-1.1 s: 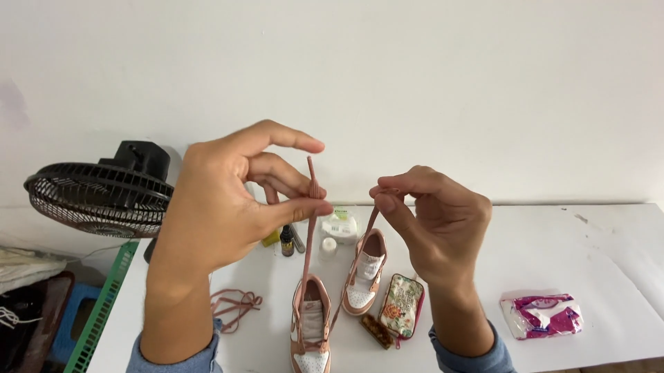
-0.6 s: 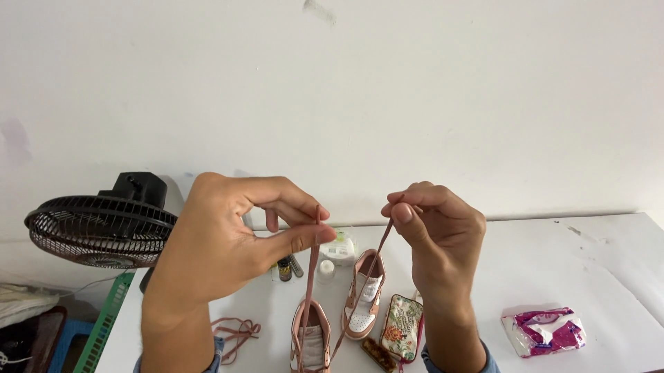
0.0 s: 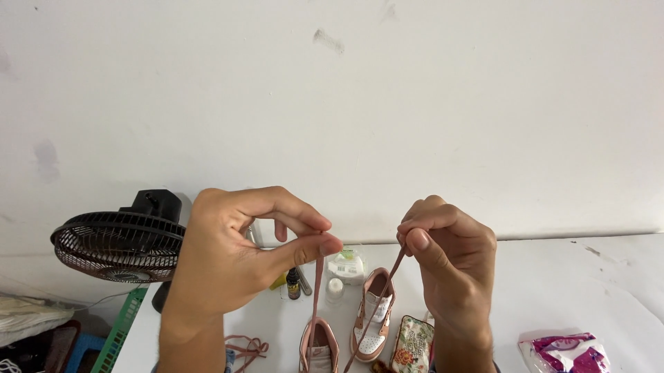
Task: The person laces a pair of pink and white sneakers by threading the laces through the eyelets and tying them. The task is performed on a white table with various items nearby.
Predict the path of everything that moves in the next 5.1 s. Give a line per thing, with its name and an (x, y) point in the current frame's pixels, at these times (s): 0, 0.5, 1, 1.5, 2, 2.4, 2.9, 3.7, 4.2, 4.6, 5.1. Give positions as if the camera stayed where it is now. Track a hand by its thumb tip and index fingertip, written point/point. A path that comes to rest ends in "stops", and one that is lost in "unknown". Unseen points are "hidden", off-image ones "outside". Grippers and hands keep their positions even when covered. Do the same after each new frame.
pink shoelace: (315, 303) (303, 298) outside outside outside outside outside (346, 328) (311, 289) (318, 289) (309, 293)
left hand: (340, 244)/(325, 233) (299, 225)/(287, 214) outside outside outside outside outside (272, 359)/(298, 366) (332, 248)/(324, 223) (338, 243)/(326, 230) (324, 251)/(313, 235)
right hand: (415, 234)/(407, 234) (414, 231)/(405, 233) outside outside outside outside outside (377, 311)/(368, 310) (360, 241)/(368, 233) (386, 220)/(383, 217) (394, 228)/(385, 228)

